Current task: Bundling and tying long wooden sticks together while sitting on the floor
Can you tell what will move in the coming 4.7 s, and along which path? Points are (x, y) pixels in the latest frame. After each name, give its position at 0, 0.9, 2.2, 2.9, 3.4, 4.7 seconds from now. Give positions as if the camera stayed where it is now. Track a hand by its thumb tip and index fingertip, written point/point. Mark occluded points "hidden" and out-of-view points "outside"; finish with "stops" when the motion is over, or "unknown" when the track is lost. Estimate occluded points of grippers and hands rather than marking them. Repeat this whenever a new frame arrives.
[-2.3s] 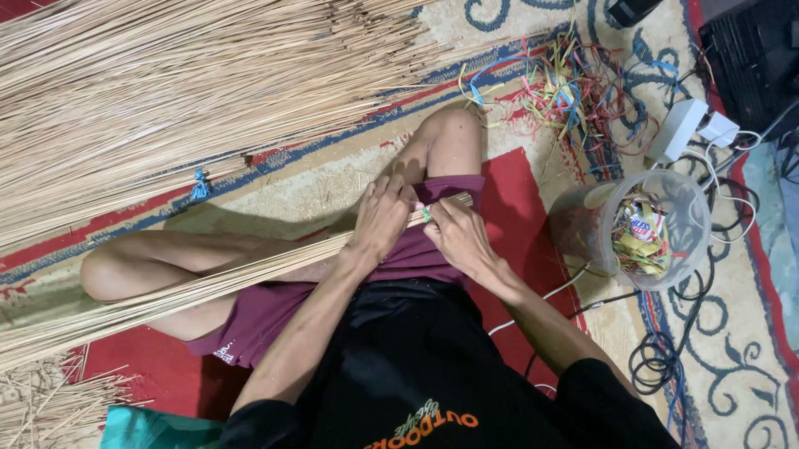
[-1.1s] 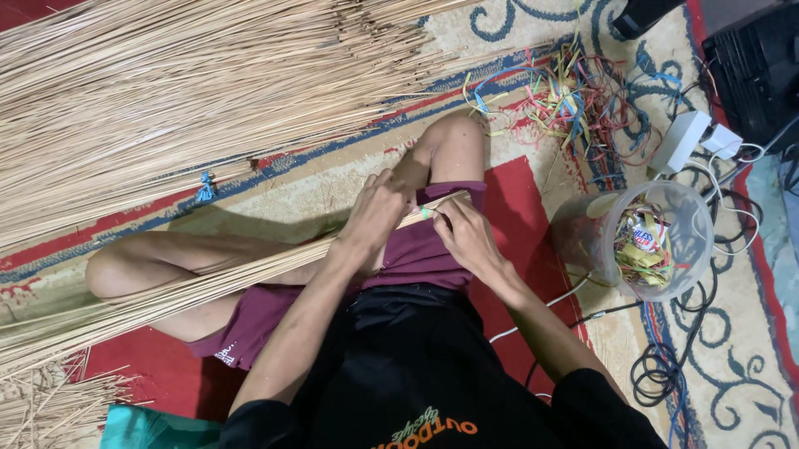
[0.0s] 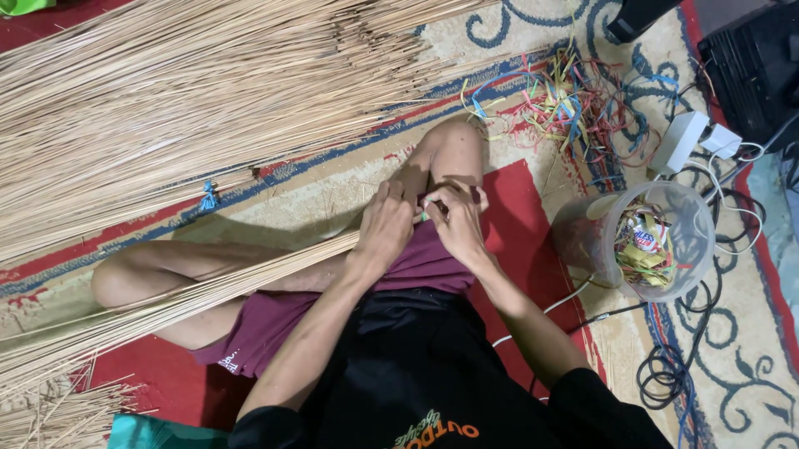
stick bundle with green tie: (237, 284) (226, 204) (212, 345) (225, 319) (227, 312) (230, 310)
green plastic tie: (424, 216) (440, 188) (407, 222) (414, 223) stops
left hand: (416, 213)/(409, 221) (418, 202)/(406, 192) (417, 242)/(394, 222) (410, 243)/(397, 251) (415, 218)/(411, 216) (409, 223)/(408, 230)
right hand: (426, 204)/(425, 201) (451, 181)/(452, 178) (410, 208)/(410, 204) (426, 212)/(422, 209) (423, 210)/(423, 208) (421, 207)/(422, 207)

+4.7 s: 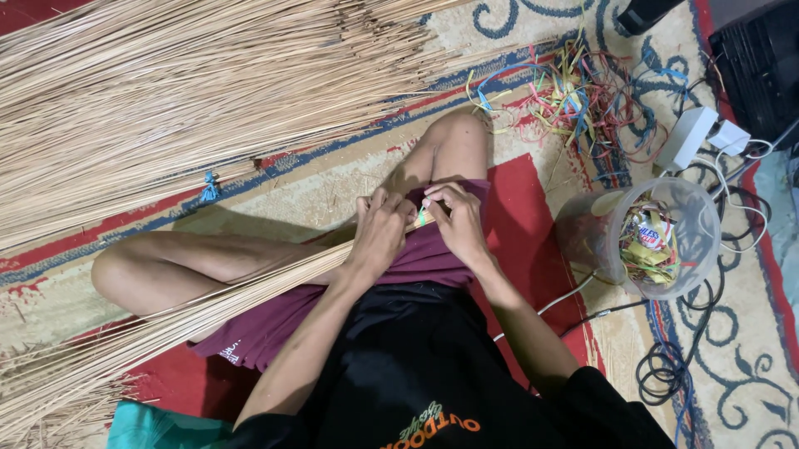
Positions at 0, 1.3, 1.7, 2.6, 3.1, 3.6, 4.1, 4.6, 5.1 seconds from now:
stick bundle with green tie: (231, 303) (231, 304) (229, 307) (231, 306) (230, 306) (227, 304) (226, 307) (225, 314) (218, 318)
left hand: (413, 218)/(410, 225) (417, 217)/(419, 212) (416, 218)/(421, 215) (419, 211)/(419, 207) (404, 215)/(407, 221) (406, 204)/(407, 205) (413, 210)/(410, 211) (404, 212)/(402, 215) (402, 212)/(400, 211)
right hand: (425, 202)/(426, 201) (427, 200)/(427, 196) (426, 201)/(427, 197) (431, 202)/(428, 199) (423, 208)/(424, 207) (421, 199)/(416, 198) (416, 198)/(415, 196) (426, 211)/(439, 190) (407, 215)/(409, 208)

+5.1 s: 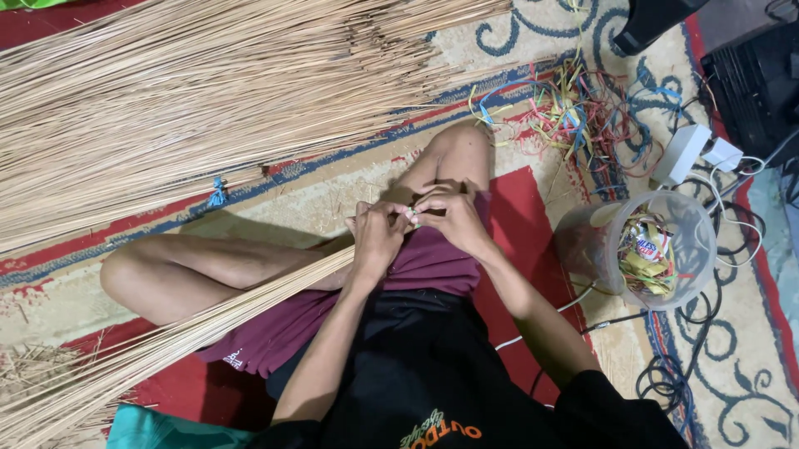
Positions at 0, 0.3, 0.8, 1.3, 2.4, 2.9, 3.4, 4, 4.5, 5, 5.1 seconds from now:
left hand: (407, 216)/(404, 216) (405, 217)/(403, 215) (406, 219)/(402, 216) (412, 215)/(408, 220) (417, 220)/(418, 216) (415, 222)/(418, 217) (418, 224)/(421, 219) (415, 219)/(414, 220) (415, 222)/(411, 221) (416, 220)/(414, 222) (421, 226)/(418, 224)

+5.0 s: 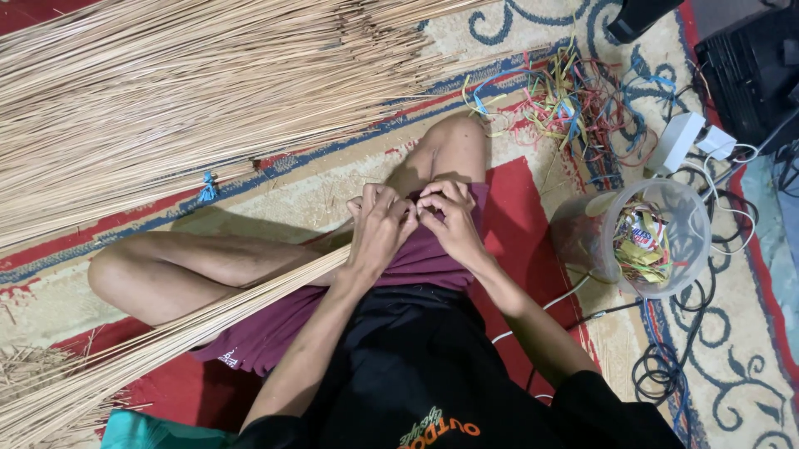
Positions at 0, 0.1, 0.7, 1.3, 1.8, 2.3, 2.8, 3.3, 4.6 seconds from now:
stick bundle with green tie: (225, 313) (226, 313) (231, 312) (230, 315) (231, 314) (224, 317) (213, 279) (179, 181) (14, 216)
green plastic tie: (417, 217) (418, 218) (418, 225) (420, 224) (422, 226) (420, 224) (417, 194) (396, 129) (261, 139)
left hand: (410, 213)/(408, 215) (415, 219)/(412, 217) (412, 209)/(414, 214) (417, 218)/(418, 215) (402, 226)/(401, 222) (395, 229)/(394, 226) (349, 249)/(335, 243) (266, 176)/(258, 180) (125, 199)/(124, 192)
right hand: (421, 212)/(422, 212) (421, 213)/(421, 212) (421, 219)/(422, 216) (423, 217)/(423, 217) (428, 224)/(432, 221) (428, 222)/(431, 219) (420, 202)/(429, 191) (421, 71)/(414, 120) (263, 134)/(268, 141)

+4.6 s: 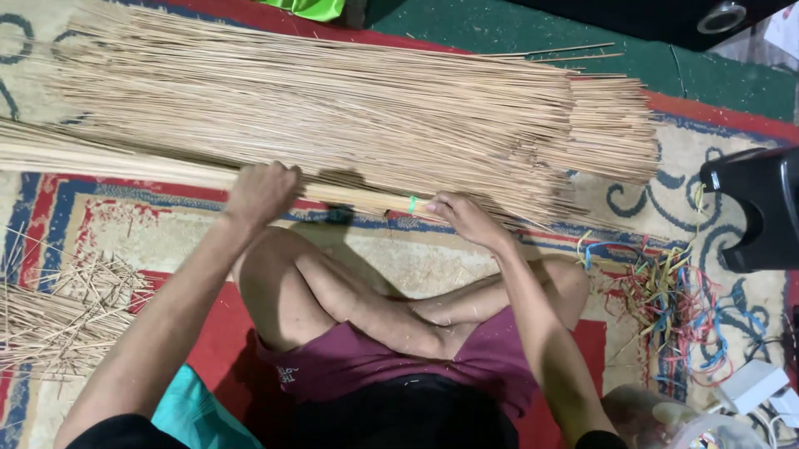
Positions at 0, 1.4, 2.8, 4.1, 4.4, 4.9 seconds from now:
stick bundle with green tie: (212, 175) (182, 177) (186, 191) stops
green plastic tie: (412, 205) (335, 218) stops
single thin wooden stick: hidden hidden hidden (659, 340) (692, 369) (726, 409)
left hand: (284, 196)/(284, 189) (249, 213)/(252, 183) (307, 173)/(291, 172) (404, 265)/(428, 264) (460, 301)/(481, 306) (511, 371)/(539, 368)
right hand: (428, 209)/(425, 214) (361, 235)/(376, 207) (443, 186)/(448, 191) (652, 305)/(654, 301) (609, 316)/(599, 312) (591, 353)/(568, 346)

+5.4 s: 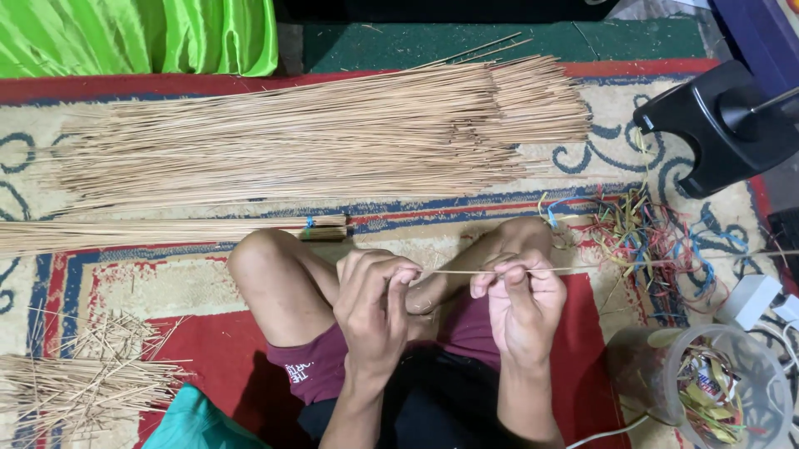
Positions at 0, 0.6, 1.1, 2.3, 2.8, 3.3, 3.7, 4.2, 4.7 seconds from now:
single thin wooden stick: (593, 267) (608, 271) (599, 271) (615, 277) (605, 283) (584, 285) (584, 283) (593, 270) (579, 266)
left hand: (404, 268)/(414, 270) (425, 269)/(418, 250) (387, 259)/(403, 267) (396, 264)/(429, 283) (405, 256)/(427, 269) (409, 255)/(425, 276) (393, 260)/(415, 258) (424, 266)/(432, 273) (425, 262)/(432, 266)
right hand: (514, 271)/(504, 272) (521, 268)/(510, 269) (495, 270)/(477, 274) (489, 274)/(472, 276) (472, 273)/(458, 275) (465, 280)/(451, 280) (473, 271)/(457, 269) (470, 264)/(465, 270) (488, 263)/(467, 266)

